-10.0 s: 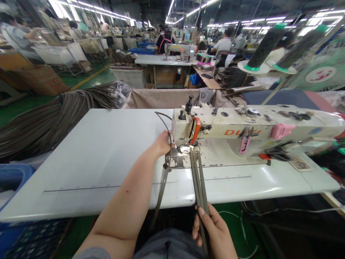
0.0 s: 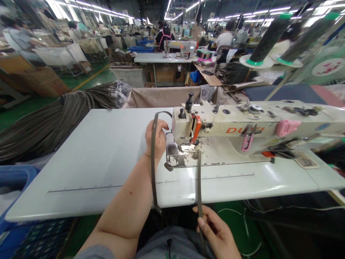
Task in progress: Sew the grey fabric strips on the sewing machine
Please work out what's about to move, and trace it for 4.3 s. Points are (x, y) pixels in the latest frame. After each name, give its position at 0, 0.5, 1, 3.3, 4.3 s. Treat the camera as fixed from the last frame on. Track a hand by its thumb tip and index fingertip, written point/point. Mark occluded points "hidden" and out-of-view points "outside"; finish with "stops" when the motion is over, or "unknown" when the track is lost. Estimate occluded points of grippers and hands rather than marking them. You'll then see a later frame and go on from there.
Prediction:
grey fabric strip: (153, 158) (157, 161) (160, 163) hidden hidden
grey fabric strip: (199, 198) (191, 198) (191, 196) hidden (164, 157)
right hand: (197, 215)/(192, 209) (194, 213)/(191, 205) (195, 209)/(195, 195) stops

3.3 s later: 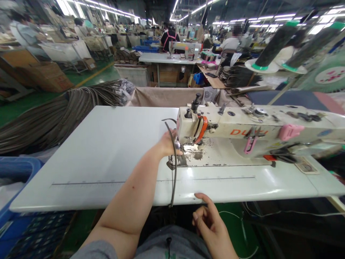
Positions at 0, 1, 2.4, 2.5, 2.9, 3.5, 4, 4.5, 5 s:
grey fabric strip: hidden (167, 156) (139, 179) (142, 172) (156, 148) (163, 181) (188, 193) (191, 190) (190, 188)
right hand: (196, 210)/(196, 195) (196, 209)/(196, 195) outside outside outside (297, 158)/(287, 150) (185, 184)/(180, 174) (187, 190)/(182, 178) (186, 187)/(181, 174)

